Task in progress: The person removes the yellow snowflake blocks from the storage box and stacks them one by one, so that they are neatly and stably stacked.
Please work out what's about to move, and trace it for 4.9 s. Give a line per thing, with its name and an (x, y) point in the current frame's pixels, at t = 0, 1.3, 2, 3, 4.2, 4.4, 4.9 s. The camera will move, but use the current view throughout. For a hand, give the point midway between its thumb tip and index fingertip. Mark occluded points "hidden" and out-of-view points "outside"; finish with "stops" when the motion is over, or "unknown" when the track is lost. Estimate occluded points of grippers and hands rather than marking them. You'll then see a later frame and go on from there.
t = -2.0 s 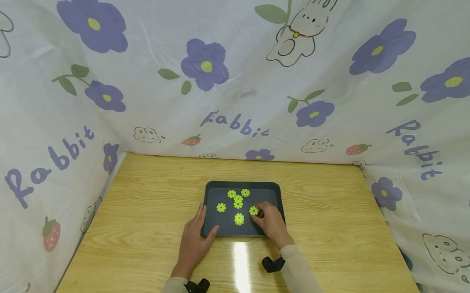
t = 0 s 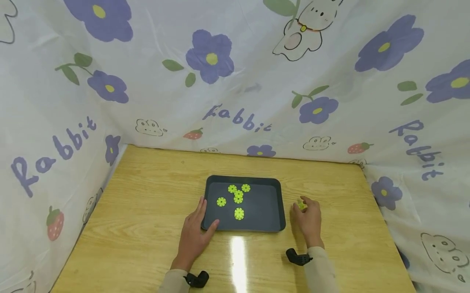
yellow snowflake block: (239, 212) (239, 211) (240, 211) (242, 212) (304, 201) (308, 204) (305, 205)
right hand: (290, 198) (231, 210) (231, 210) (233, 211) (294, 199) (298, 203) (296, 204)

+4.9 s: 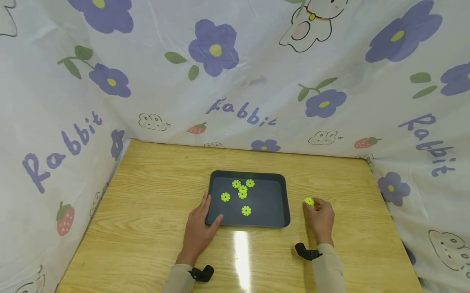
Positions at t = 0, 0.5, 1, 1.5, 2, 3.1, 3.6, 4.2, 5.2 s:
yellow snowflake block: (246, 210) (246, 210) (246, 210) (246, 210) (246, 210) (247, 208) (249, 207) (271, 187) (310, 200)
right hand: (300, 199) (300, 200) (299, 202) (288, 190) (250, 200) (240, 207) (242, 207) (263, 188) (303, 199)

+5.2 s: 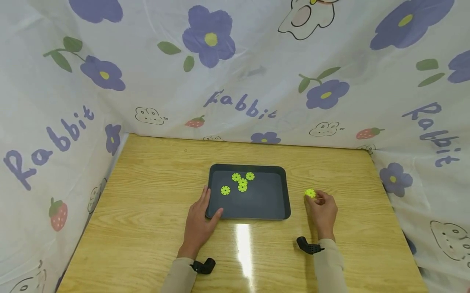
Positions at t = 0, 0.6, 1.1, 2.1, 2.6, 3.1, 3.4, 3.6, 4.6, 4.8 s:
right hand: (303, 192) (302, 193) (302, 193) (302, 193) (301, 193) (304, 186) (282, 177) (266, 179) (233, 180) (233, 180)

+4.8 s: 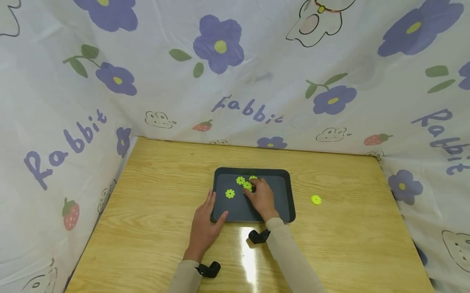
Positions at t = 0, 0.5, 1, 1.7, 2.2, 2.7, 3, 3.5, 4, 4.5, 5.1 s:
yellow snowflake block: (248, 186) (248, 185) (248, 186) (247, 188) (244, 189) (244, 189) (245, 188) (245, 188) (253, 182) (314, 186) (318, 198)
right hand: (239, 184) (239, 184) (240, 184) (241, 191) (237, 187) (236, 188) (237, 187) (237, 187) (245, 182) (304, 184) (310, 197)

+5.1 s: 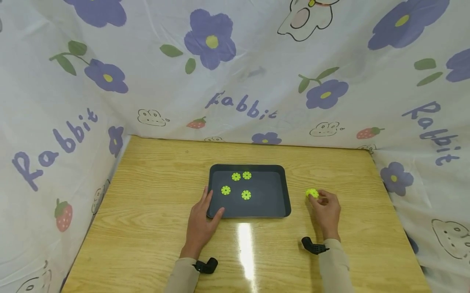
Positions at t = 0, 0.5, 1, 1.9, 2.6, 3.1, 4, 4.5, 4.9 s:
yellow snowflake block: (246, 195) (246, 195) (246, 195) (246, 195) (246, 195) (247, 194) (248, 194) (250, 193) (257, 188)
right hand: (305, 192) (304, 192) (303, 192) (309, 190) (251, 188) (239, 193) (240, 193) (241, 192) (249, 187)

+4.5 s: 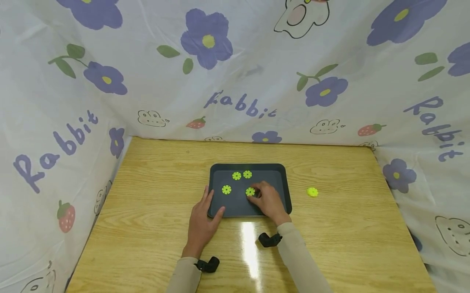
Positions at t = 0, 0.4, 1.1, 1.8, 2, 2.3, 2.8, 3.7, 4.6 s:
yellow snowflake block: (250, 192) (257, 187) (290, 184) (319, 193) (317, 192) (314, 192) stops
right hand: (242, 191) (249, 187) (281, 183) (311, 191) (308, 190) (306, 190) (305, 190) (251, 175) (220, 189)

